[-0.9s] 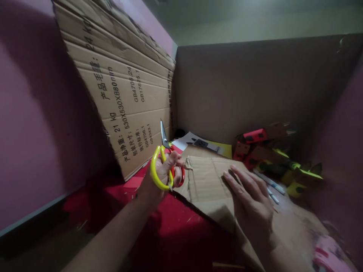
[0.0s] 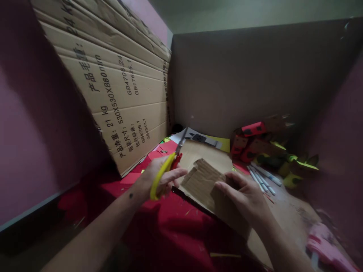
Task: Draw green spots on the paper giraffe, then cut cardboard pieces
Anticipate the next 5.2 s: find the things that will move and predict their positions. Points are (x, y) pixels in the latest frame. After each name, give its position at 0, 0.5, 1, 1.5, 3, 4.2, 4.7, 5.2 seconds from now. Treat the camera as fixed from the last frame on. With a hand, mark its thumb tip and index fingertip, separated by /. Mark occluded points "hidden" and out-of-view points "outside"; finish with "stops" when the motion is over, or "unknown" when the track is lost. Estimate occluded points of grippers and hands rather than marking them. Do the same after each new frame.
scissors with yellow and red handles: (172, 161) (162, 189) (170, 188) (169, 189) (170, 190) (173, 189) (172, 187) (156, 182)
small rectangular cardboard piece: (213, 193) (226, 183) (222, 185) (221, 186) (218, 194) (214, 196) (213, 196) (216, 195)
left hand: (185, 170)/(179, 177) (161, 197)/(156, 202) (168, 197)/(164, 201) (163, 193)/(161, 200) (166, 197)/(162, 203) (168, 197)/(164, 202) (165, 194)/(164, 200) (154, 191)/(156, 186)
right hand: (217, 182)/(220, 185) (229, 170)/(231, 175) (224, 173)/(228, 179) (224, 174)/(225, 171) (220, 179)/(217, 176) (217, 181)/(213, 178) (216, 182)/(214, 178) (219, 180)/(218, 179)

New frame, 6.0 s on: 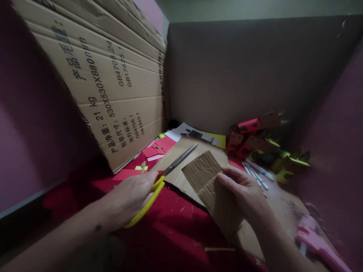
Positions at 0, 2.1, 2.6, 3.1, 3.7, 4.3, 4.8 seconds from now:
scissors with yellow and red handles: (161, 179) (154, 153) (151, 156) stops
small rectangular cardboard piece: (213, 190) (224, 179) (217, 185) (218, 183) (221, 179) stops
plain creased cardboard sheet: (185, 162) (185, 162) (185, 162) (185, 162) (185, 162) (205, 162) (206, 162)
left hand: (157, 188)/(152, 190) (158, 158)/(153, 158) (211, 197)/(216, 170) (210, 215)/(220, 183) (213, 205)/(220, 177) (210, 202)/(220, 182) (212, 200)/(218, 186)
right hand: (217, 174)/(217, 174) (232, 176)/(231, 166) unknown

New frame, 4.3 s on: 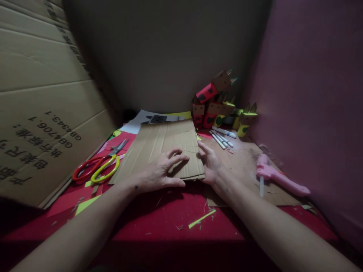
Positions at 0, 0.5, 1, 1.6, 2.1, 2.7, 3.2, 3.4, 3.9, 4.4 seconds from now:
small rectangular cardboard piece: (189, 155) (189, 155) (189, 155) (190, 154) (189, 153) (189, 153) (183, 164) (183, 164) (183, 158) (189, 153)
left hand: (184, 184)/(189, 160) (185, 181)/(188, 165) (186, 180)/(190, 165) (190, 180)/(192, 167) (191, 180)/(193, 169) (187, 145)/(186, 139) (199, 136)/(197, 129) (196, 136)/(197, 131) (195, 129)/(191, 123) (190, 183)/(191, 150)
right hand: (196, 143)/(182, 146) (196, 142)/(184, 145) (193, 146)/(183, 147) (192, 148)/(183, 150) (187, 156)/(181, 154) (186, 158)/(186, 147) (188, 158)/(188, 145) stops

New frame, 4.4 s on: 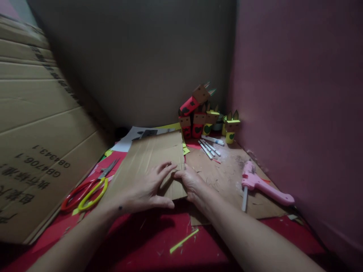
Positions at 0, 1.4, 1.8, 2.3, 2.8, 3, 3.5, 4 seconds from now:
small rectangular cardboard piece: (173, 171) (174, 175) (174, 176) (172, 178) (179, 178) (181, 177) (175, 177) (181, 177)
plain creased cardboard sheet: (150, 162) (149, 167) (150, 168) (149, 170) (146, 173) (151, 169) (144, 168) (147, 166)
left hand: (174, 203)/(176, 166) (173, 211)/(176, 173) (172, 213)/(177, 174) (160, 219)/(166, 175) (158, 208)/(160, 194) (145, 216)/(153, 211) (81, 209)/(85, 201) (83, 204)/(86, 202)
right hand: (173, 177)/(172, 164) (176, 163)/(166, 169) (175, 166)/(167, 171) (175, 168)/(169, 171) (176, 169)/(170, 173) (178, 168)/(173, 173) (173, 166)/(175, 160) (181, 169)/(174, 170)

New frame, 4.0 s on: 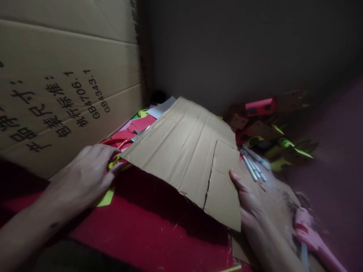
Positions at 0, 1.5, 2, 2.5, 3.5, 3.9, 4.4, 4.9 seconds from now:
scissors with yellow and red handles: (120, 146) (87, 163) (115, 195) (147, 230) (157, 225) (163, 223) (168, 218) (168, 213)
small rectangular cardboard piece: (223, 184) (243, 184) (274, 178) (285, 183) (281, 178) (274, 181) (263, 177) (268, 182)
plain creased cardboard sheet: (185, 150) (207, 133) (239, 110) (250, 104) (253, 105) (244, 107) (237, 110) (238, 111)
left hand: (118, 161)/(117, 158) (97, 177)/(114, 171) unknown
right hand: (225, 174)/(216, 171) (249, 169)/(247, 162) (273, 168)/(263, 154) (287, 169)/(268, 152) (283, 166)/(269, 154) (276, 168)/(263, 156) (270, 167)/(255, 154) (274, 169)/(257, 155)

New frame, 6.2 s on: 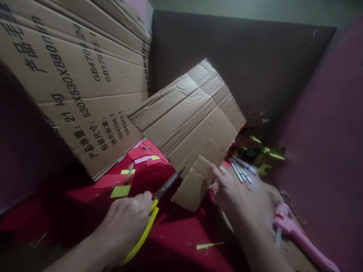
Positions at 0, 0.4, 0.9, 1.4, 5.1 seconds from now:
scissors with yellow and red handles: (154, 203) (149, 195) (150, 198) (159, 198) (180, 182)
small rectangular cardboard piece: (194, 184) (209, 186) (202, 201) stops
plain creased cardboard sheet: (189, 121) (177, 120) (184, 125) (203, 124) (211, 134)
left hand: (138, 206)/(143, 216) (135, 197)/(139, 205) (138, 202)/(139, 210) (149, 206)/(148, 214) (182, 194)/(180, 197)
right hand: (214, 164)/(211, 162) (214, 170)/(215, 166) (216, 161)/(220, 156) (213, 156)/(215, 149) (217, 158)/(219, 155)

